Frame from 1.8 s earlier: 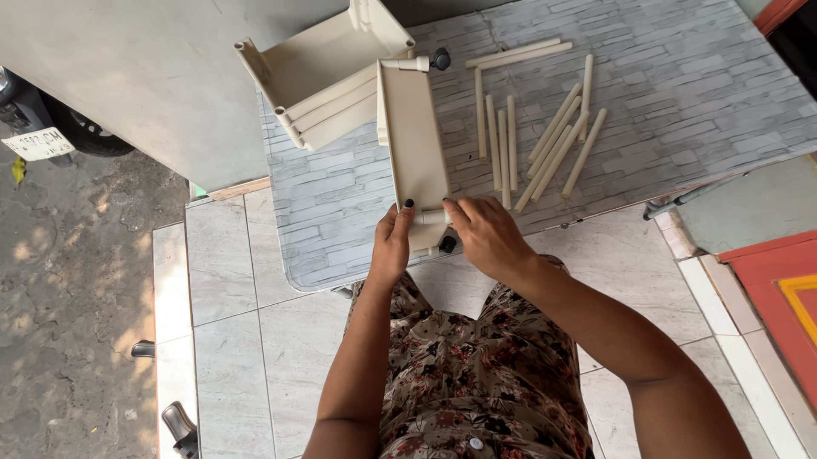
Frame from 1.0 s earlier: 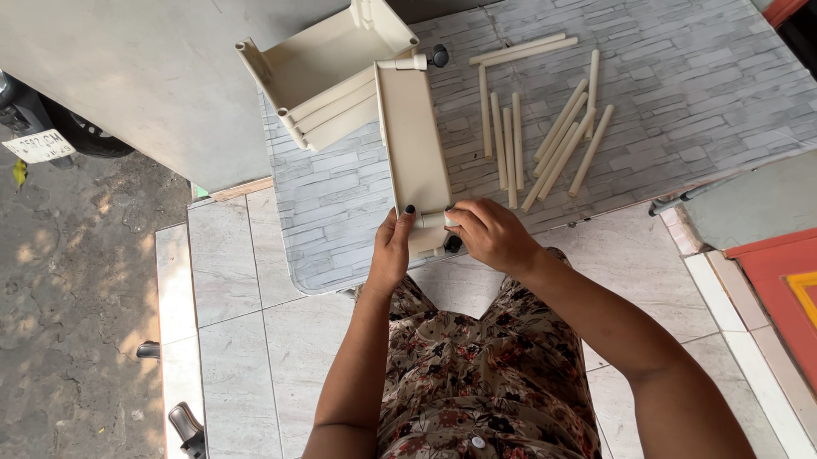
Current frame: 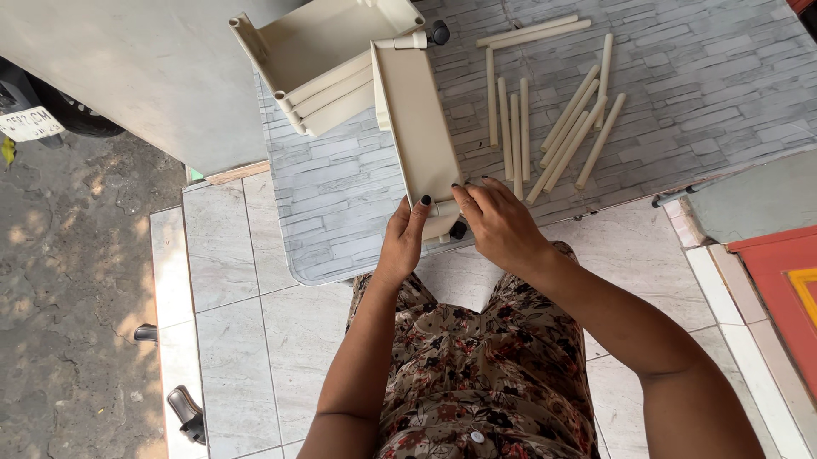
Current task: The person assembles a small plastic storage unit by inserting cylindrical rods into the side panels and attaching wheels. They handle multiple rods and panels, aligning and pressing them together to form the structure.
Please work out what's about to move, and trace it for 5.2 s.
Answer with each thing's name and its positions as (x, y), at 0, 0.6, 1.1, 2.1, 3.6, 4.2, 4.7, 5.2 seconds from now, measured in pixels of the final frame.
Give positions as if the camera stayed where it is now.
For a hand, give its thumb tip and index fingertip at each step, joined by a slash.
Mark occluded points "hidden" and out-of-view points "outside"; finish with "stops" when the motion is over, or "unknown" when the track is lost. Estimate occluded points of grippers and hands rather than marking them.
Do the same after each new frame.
right hand: (468, 209)/(459, 187) (467, 207)/(458, 197) (458, 217)/(461, 205) (459, 216)/(462, 204) (458, 214)/(454, 198) (458, 217)/(461, 208) (466, 221)/(463, 202) (471, 209)/(460, 193)

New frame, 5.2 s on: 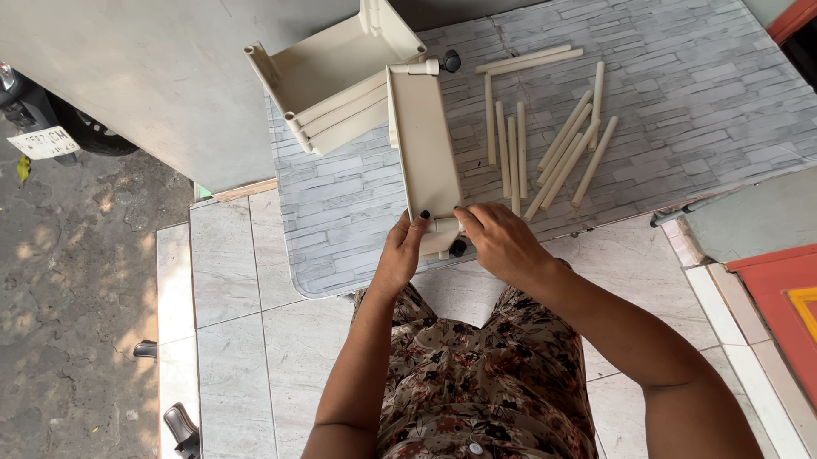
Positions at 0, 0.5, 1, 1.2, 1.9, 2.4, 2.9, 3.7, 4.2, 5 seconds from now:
right hand: (472, 226)/(462, 211) (461, 230)/(457, 212) (457, 237)/(463, 223) (458, 236)/(463, 221) (458, 241)/(461, 223) (459, 235)/(462, 220) (461, 231)/(456, 216) (476, 232)/(462, 206) (467, 233)/(461, 216) (459, 239)/(462, 223)

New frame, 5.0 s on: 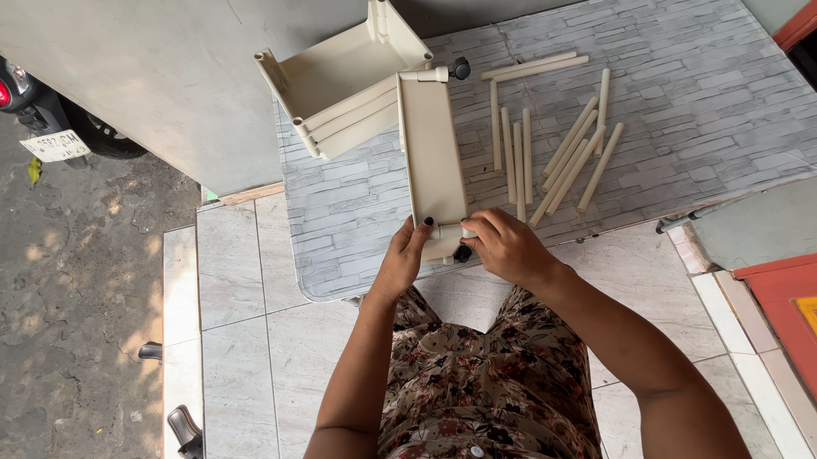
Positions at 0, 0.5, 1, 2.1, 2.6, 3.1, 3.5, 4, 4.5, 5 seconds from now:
right hand: (463, 242)/(466, 226) (463, 241)/(465, 219) (462, 243)/(467, 226) (465, 238)/(466, 220) (472, 236)/(465, 219) (464, 246)/(467, 226) (465, 240)/(468, 225) (466, 245)/(468, 225) (469, 244)/(470, 223) (478, 231)/(479, 226)

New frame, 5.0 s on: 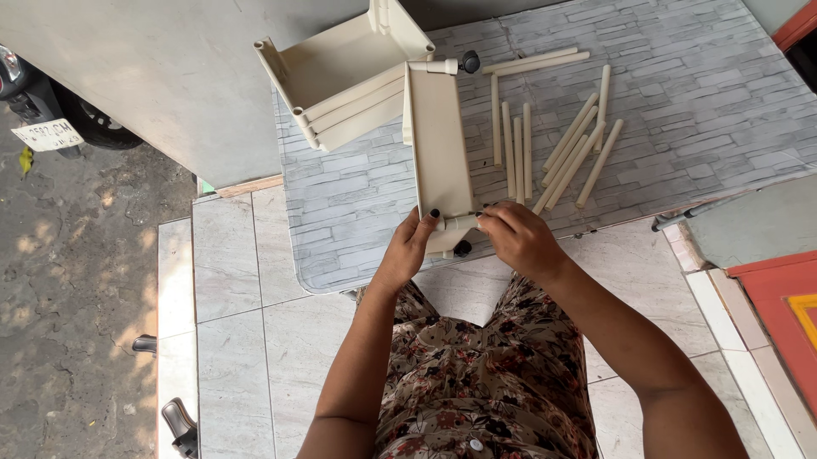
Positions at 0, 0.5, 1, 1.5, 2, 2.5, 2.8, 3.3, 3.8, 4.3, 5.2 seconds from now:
cream plastic tray with wheels: (439, 153) (438, 154) (440, 152) (445, 140) (456, 151) (459, 167) (465, 164) (468, 159) (460, 155) stops
black caster wheel with cream socket: (483, 221) (533, 215) (529, 183) (545, 183) hidden hidden hidden hidden hidden hidden hidden
black caster wheel with cream socket: (465, 62) (464, 62) (471, 61) (499, 41) (507, 149) (495, 197) (496, 196) (499, 193) (498, 188) stops
left hand: (432, 213)/(438, 214) (434, 212)/(432, 203) (432, 218)/(434, 199) (434, 240)/(437, 217) (434, 248)/(440, 235) (406, 211)/(423, 188) (449, 156)/(439, 165) (455, 152)/(466, 173) (449, 150)/(461, 168) stops
right hand: (480, 225)/(480, 219) (529, 204)/(534, 197) (535, 187)/(543, 176) (494, 180)/(489, 160) (515, 180)/(537, 122) (484, 205)/(480, 177) (502, 217)/(491, 178) (504, 206)/(498, 180) (485, 204)/(494, 179) (486, 207)/(491, 187) (490, 199)/(491, 175)

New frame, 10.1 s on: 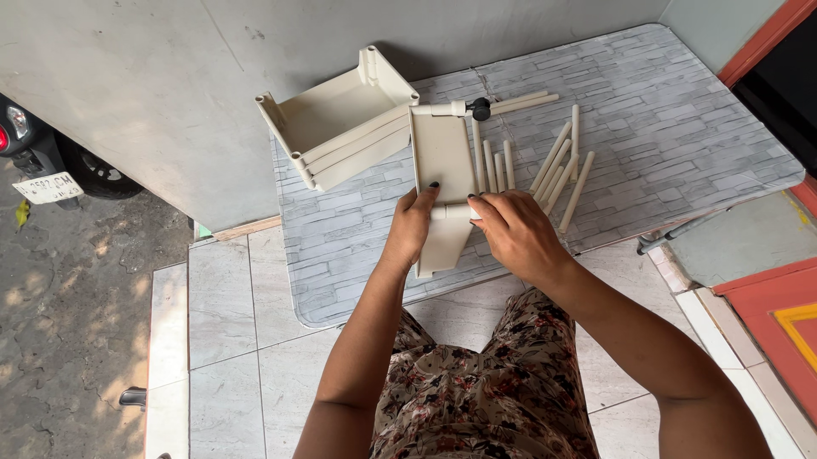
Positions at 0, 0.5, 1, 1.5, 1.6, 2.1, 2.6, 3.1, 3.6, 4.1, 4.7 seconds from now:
black caster wheel with cream socket: (476, 212) (483, 214) (480, 214) (480, 213) (480, 212) (483, 216) (482, 215) (482, 217) (486, 219) (492, 220) (487, 216)
right hand: (473, 223)/(473, 200) (475, 227)/(477, 206) (481, 225)/(477, 197) (474, 225)/(475, 202) (473, 229)/(475, 203) (474, 230)/(477, 206) (480, 227)/(478, 200) (476, 229)/(477, 206) (473, 234)/(483, 214) stops

